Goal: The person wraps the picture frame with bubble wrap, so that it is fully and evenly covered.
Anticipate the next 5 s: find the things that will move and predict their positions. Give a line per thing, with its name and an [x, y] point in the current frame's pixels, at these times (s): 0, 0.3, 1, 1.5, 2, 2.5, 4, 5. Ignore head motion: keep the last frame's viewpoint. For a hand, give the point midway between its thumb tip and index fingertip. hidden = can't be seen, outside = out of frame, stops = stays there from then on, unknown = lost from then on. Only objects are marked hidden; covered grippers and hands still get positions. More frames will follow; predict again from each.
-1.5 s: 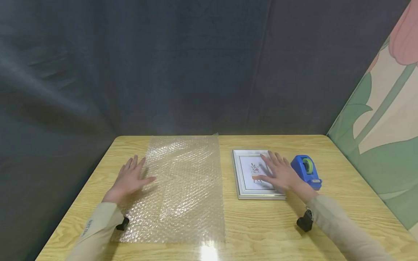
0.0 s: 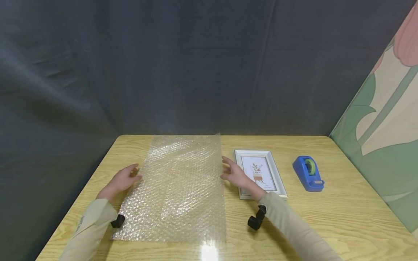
left hand: [145, 170] [145, 171] [145, 172] [150, 165] [151, 166] [140, 179] [140, 172] [140, 172]
right hand: [226, 166] [227, 167] [226, 166] [229, 169] [232, 170] [233, 162] [240, 179] [240, 179]

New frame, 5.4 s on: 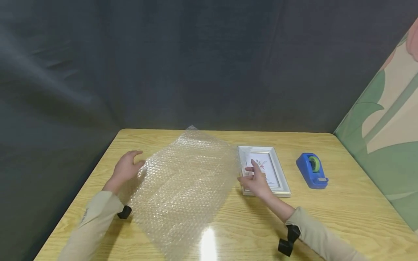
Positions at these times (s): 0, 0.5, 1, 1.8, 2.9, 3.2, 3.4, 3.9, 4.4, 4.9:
white picture frame: [262, 170] [262, 170] [262, 170] [263, 170] [272, 179] [275, 179] [275, 179] [277, 180] [277, 173] [256, 162]
left hand: [148, 156] [208, 155] [253, 168] [254, 182] [260, 190] [264, 186] [265, 185] [266, 186] [263, 178] [240, 171]
right hand: [251, 168] [275, 162] [285, 163] [284, 172] [297, 183] [300, 182] [300, 183] [303, 184] [304, 177] [282, 166]

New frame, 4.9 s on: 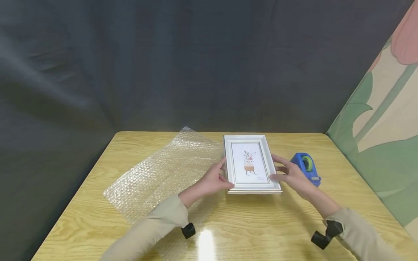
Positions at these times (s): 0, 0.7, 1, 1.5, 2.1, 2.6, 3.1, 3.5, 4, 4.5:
white picture frame: [250, 162] [210, 162] [198, 166] [185, 170] stops
left hand: [234, 171] [195, 172] [183, 175] [169, 178] [170, 179] [173, 182] [174, 185] [175, 182] [173, 183] [172, 174]
right hand: [275, 166] [235, 165] [223, 169] [210, 173] [208, 176] [207, 179] [206, 184] [207, 183] [208, 183] [202, 211]

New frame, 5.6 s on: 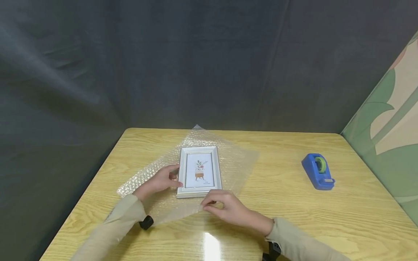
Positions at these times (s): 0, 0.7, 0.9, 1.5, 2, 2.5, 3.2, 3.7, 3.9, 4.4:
clear bubble wrap sheet: [193, 181] [201, 178] [201, 178] [201, 177] [202, 176] [202, 176] [205, 179] [210, 184] stops
white picture frame: [199, 170] [208, 173] [208, 173] [208, 173] [208, 173] [208, 173] [211, 176] [216, 181] stops
left hand: [187, 175] [188, 168] [187, 163] [190, 162] [196, 171] [195, 173] [199, 175] [204, 180] stops
right hand: [207, 209] [218, 189] [219, 179] [220, 171] [219, 173] [218, 173] [231, 179] [237, 162] [237, 149] [236, 145]

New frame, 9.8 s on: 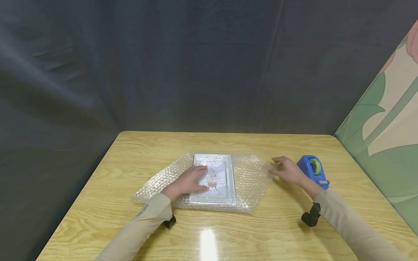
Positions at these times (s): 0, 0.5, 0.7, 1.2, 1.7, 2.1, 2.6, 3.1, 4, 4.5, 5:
right hand: [275, 165] [278, 165] [279, 164] [275, 169] [266, 163] [247, 158] [227, 163] [220, 170] [215, 177] [221, 178] [224, 173]

